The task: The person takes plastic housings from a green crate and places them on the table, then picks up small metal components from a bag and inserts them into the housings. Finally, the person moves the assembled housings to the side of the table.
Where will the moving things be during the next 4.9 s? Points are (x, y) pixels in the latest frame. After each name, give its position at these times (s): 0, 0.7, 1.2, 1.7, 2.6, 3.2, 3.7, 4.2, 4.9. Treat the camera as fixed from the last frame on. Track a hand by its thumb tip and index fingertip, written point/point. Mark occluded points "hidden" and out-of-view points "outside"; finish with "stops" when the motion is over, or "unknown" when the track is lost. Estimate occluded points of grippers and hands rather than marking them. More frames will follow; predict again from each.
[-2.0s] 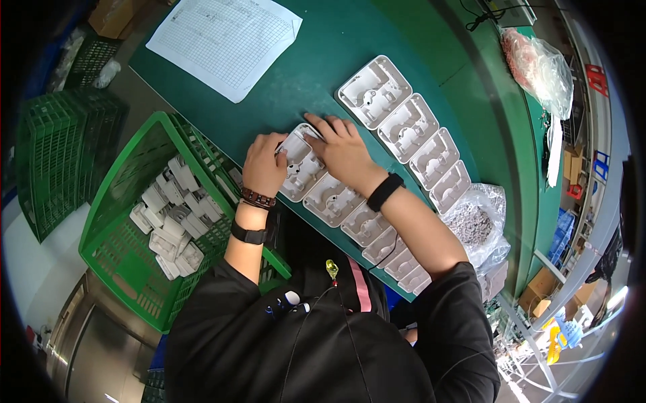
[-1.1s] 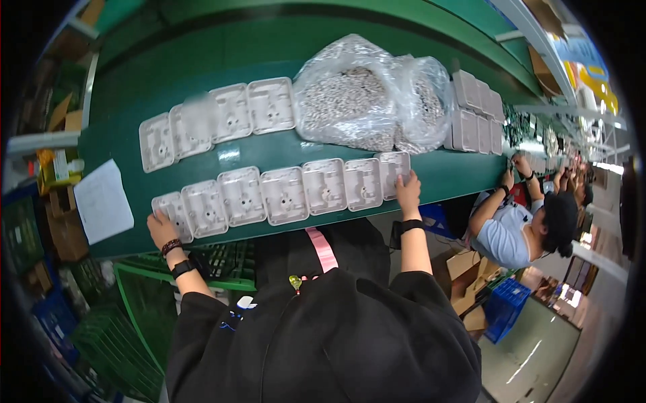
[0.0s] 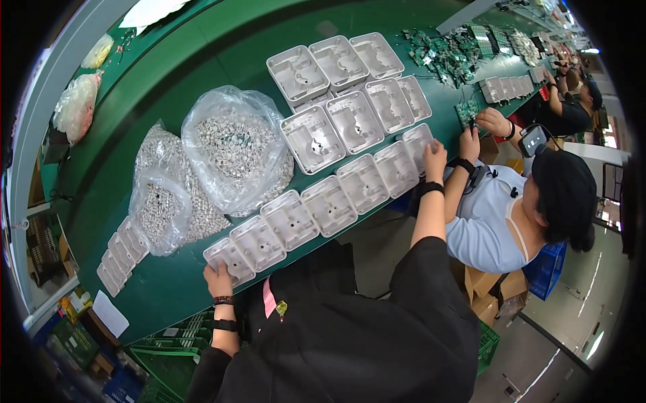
white plastic housing: (228, 262) (234, 256) (227, 264) (271, 252) (377, 180) stops
white plastic housing: (258, 243) (263, 236) (258, 241) (313, 230) (410, 158) stops
white plastic housing: (290, 220) (291, 213) (291, 217) (358, 205) (436, 137) stops
white plastic housing: (362, 183) (350, 190) (350, 190) (350, 190) hidden hidden hidden hidden hidden
white plastic housing: (123, 253) (123, 253) (123, 253) (123, 253) (123, 253) (123, 253) (123, 253) (123, 253) (135, 247)
white plastic housing: (134, 238) (134, 238) (134, 238) (134, 238) (134, 238) (134, 238) (134, 238) (134, 238) (146, 229)
left hand: (218, 262)/(208, 264) (224, 257)/(217, 258) (218, 257)/(212, 258) (258, 246)/(251, 245) (366, 184)/(352, 186) (353, 184)/(341, 187) (359, 183)/(347, 186) (165, 239)/(165, 237) (114, 268)/(103, 275)
right hand: (425, 144)/(433, 138) (283, 231)/(287, 223) (280, 233)/(281, 231) (339, 219)/(345, 215) (421, 154)/(426, 146) (451, 151)/(450, 149) (448, 157)/(437, 147) (420, 179)/(423, 173) (136, 245)/(136, 235)

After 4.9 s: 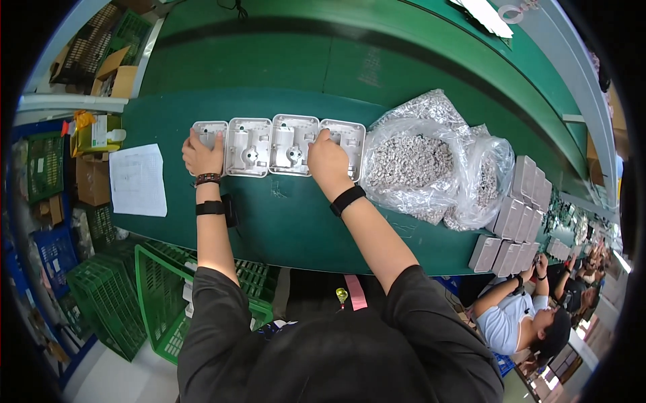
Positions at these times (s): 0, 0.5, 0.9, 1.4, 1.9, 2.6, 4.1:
white plastic housing: (209, 144) (198, 156) (263, 205) (360, 240) (362, 239) (343, 235) (419, 264)
white plastic housing: (248, 147) (232, 168) (303, 220) (401, 246) (405, 245) (386, 240) (416, 253)
white plastic housing: (293, 145) (273, 178) (341, 233) (430, 246) (435, 245) (413, 238) (446, 249)
white plastic housing: (343, 148) (319, 190) (381, 248) (460, 251) (464, 250) (447, 243) (473, 253)
left hand: (220, 136)/(191, 130) (198, 135)/(181, 136) (260, 187)/(240, 176) (359, 232)/(342, 220) (359, 238)/(348, 223) (330, 226)/(318, 212) (428, 158)/(425, 154)
right hand: (310, 149)/(324, 141) (292, 187)/(306, 180) (357, 252)/(369, 236) (440, 251)/(445, 241) (444, 247)/(450, 243) (433, 250)/(437, 241) (521, 333)/(518, 333)

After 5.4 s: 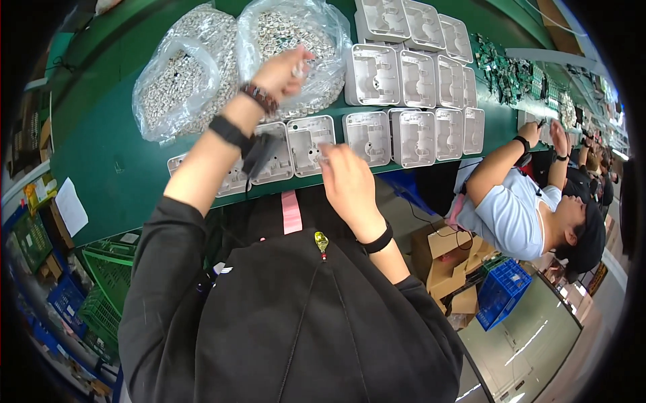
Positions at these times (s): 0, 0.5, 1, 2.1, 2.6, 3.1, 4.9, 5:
white plastic housing: (312, 145) (312, 145) (312, 145) (310, 146) (283, 150) stops
handful of small metal components: (299, 69) (294, 151) (312, 172) hidden (291, 159) hidden (252, 151) (251, 152)
left hand: (300, 46)/(310, 59) (290, 119)/(303, 128) (313, 171)/(315, 177) (292, 154)/(288, 152) (286, 159)/(283, 152) (275, 164)/(274, 154) (245, 147)/(254, 156) (246, 148)/(255, 157)
right hand: (325, 166)/(323, 153) (301, 153)/(303, 141) (322, 169)/(323, 168) (320, 142)/(318, 139) (298, 157)/(300, 153) (287, 142)/(284, 137) (254, 156)/(255, 148) (254, 156)/(254, 149)

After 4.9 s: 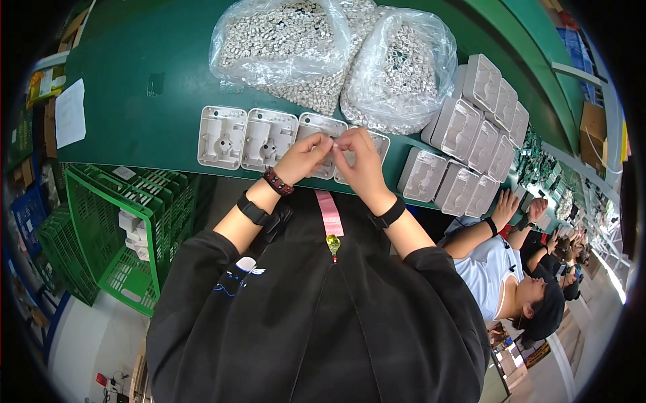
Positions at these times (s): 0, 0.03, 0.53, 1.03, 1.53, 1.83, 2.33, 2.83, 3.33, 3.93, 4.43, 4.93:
handful of small metal components: (331, 144) (330, 145) (318, 162) (307, 155) hidden hidden hidden hidden hidden hidden hidden hidden
left hand: (328, 137)/(330, 149) (329, 139)/(331, 151) (320, 154)/(318, 166) (304, 141)/(305, 156) (299, 139)/(307, 148) (299, 139)/(307, 143) (301, 139)/(304, 144) (292, 132)/(306, 156) (293, 136)/(303, 165) (259, 139)/(247, 138) (260, 139)/(249, 137) (235, 134)/(245, 145)
right hand: (333, 151)/(340, 144) (334, 151)/(340, 145) (325, 163)/(325, 154) (315, 160)/(317, 153) (319, 132)/(315, 128) (315, 120)/(315, 118) (321, 124)/(320, 123) (305, 154)/(303, 146) (303, 157)/(309, 151) (272, 119)/(269, 118) (280, 121)/(275, 119) (237, 153)/(236, 143)

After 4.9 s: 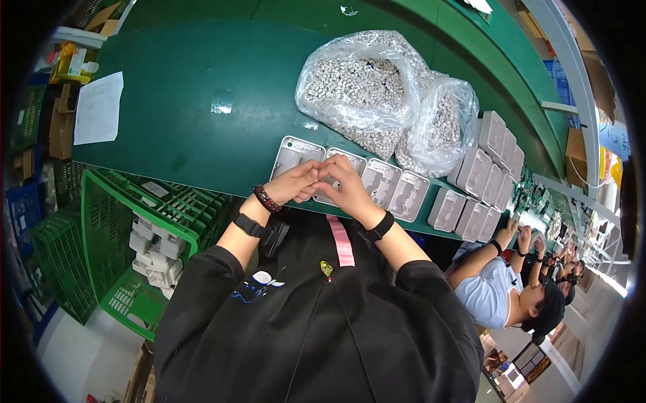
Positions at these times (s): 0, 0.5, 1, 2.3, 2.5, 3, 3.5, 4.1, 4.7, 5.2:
white plastic housing: (297, 163) (297, 163) (297, 163) (297, 163) (297, 163) (297, 163) (297, 163) (293, 164) (292, 166) (420, 204)
white plastic housing: (341, 171) (341, 171) (341, 171) (341, 171) (341, 171) (341, 171) (341, 171) (336, 176) (335, 179) (447, 215)
white plastic housing: (380, 183) (380, 183) (380, 183) (380, 183) (380, 183) (380, 183) (380, 183) (370, 184) (368, 183) (460, 219)
white plastic housing: (408, 195) (408, 195) (408, 195) (408, 195) (408, 195) (412, 195) (409, 195) (405, 194) (414, 197) (489, 229)
left hand: (318, 167)/(322, 178) (319, 166)/(322, 175) (305, 163)/(303, 170) (399, 138)/(397, 133) (454, 130)/(454, 124) (323, 107)/(324, 105) (405, 154)/(408, 149) (309, 173)/(302, 164) (310, 166)/(299, 158) (428, 204)/(420, 195)
right hand: (317, 184)/(319, 175) (320, 179)/(319, 167) (308, 172)/(309, 166) (383, 209)/(377, 206) (402, 224)/(399, 220) (391, 200)/(396, 196) (383, 191)/(392, 191) (381, 183)/(388, 185) (390, 189)/(392, 188) (472, 222)/(472, 222)

